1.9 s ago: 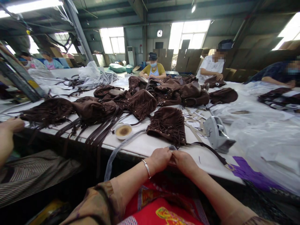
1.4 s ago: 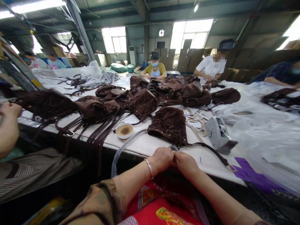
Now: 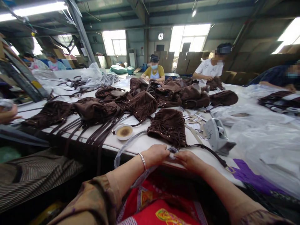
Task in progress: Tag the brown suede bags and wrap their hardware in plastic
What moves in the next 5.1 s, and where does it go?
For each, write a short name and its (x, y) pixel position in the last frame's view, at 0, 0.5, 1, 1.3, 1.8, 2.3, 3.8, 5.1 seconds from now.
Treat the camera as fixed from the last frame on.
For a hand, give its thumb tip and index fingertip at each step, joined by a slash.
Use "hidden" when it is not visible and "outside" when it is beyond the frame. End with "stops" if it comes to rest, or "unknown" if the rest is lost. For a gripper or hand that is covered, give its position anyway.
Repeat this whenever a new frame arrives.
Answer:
plastic-wrapped bag strap: (172, 153) (172, 152) (172, 151) (172, 150) (169, 150) (167, 150) (170, 150) (155, 148)
left hand: (166, 159)/(167, 157) (165, 158)/(166, 156) (167, 159)/(167, 155) (169, 161)/(168, 159) (167, 159)/(166, 159) (166, 160)/(165, 159) (166, 159)/(165, 158) (152, 156)/(153, 154)
right hand: (177, 159)/(176, 163) (177, 159)/(175, 163) (175, 159)/(174, 160) (174, 158)/(173, 159) (172, 158)/(170, 160) (170, 158)/(169, 160) (171, 158)/(170, 160) (158, 155)/(157, 156)

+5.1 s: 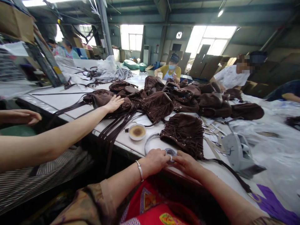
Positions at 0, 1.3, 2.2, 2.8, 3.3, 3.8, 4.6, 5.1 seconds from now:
plastic-wrapped bag strap: (170, 154) (171, 156) (175, 154) (184, 156) (183, 145) (182, 147) (185, 153) (182, 167)
brown cardboard strip: hidden hidden hidden (208, 140) (219, 135) (188, 154) (189, 163) (185, 160)
left hand: (167, 163)/(167, 160) (165, 161)/(166, 159) (162, 152)/(166, 153) (184, 162)/(182, 166) (180, 150)/(179, 153) (181, 152)/(178, 154) (187, 156)/(178, 161) (189, 176)/(184, 175)
right hand: (173, 164)/(170, 163) (178, 164)/(172, 164) (186, 162)/(181, 156) (213, 147)/(212, 148) (220, 144)/(217, 145) (193, 158)/(193, 161) (189, 176)/(186, 161) (189, 167)/(189, 171)

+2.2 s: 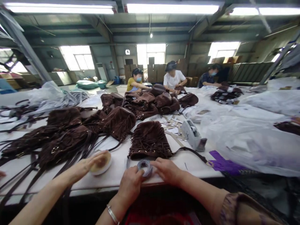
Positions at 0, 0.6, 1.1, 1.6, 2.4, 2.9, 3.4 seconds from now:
plastic-wrapped bag strap: (144, 167) (151, 165) (145, 156) (142, 160) (146, 165) (150, 180) (155, 177)
brown cardboard strip: hidden (171, 135) (169, 132) (151, 163) (152, 172) (151, 169) (152, 170)
left hand: (130, 174)/(136, 172) (151, 172)/(152, 176) (142, 163)/(143, 166) (140, 167)/(142, 169) (147, 168)/(144, 176) (157, 185)/(154, 186) (160, 181)/(154, 188)
right hand: (156, 170)/(151, 165) (176, 140)/(176, 141) (172, 139)/(171, 140) (156, 164)/(158, 167) (153, 188)/(149, 173) (156, 174)/(156, 179) (155, 171)/(153, 170)

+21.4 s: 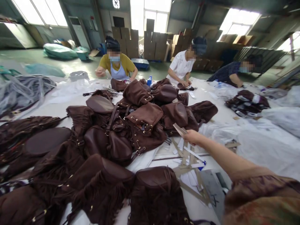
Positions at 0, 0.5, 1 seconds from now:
right hand: (182, 136)/(182, 138) (196, 161)/(192, 156) outside

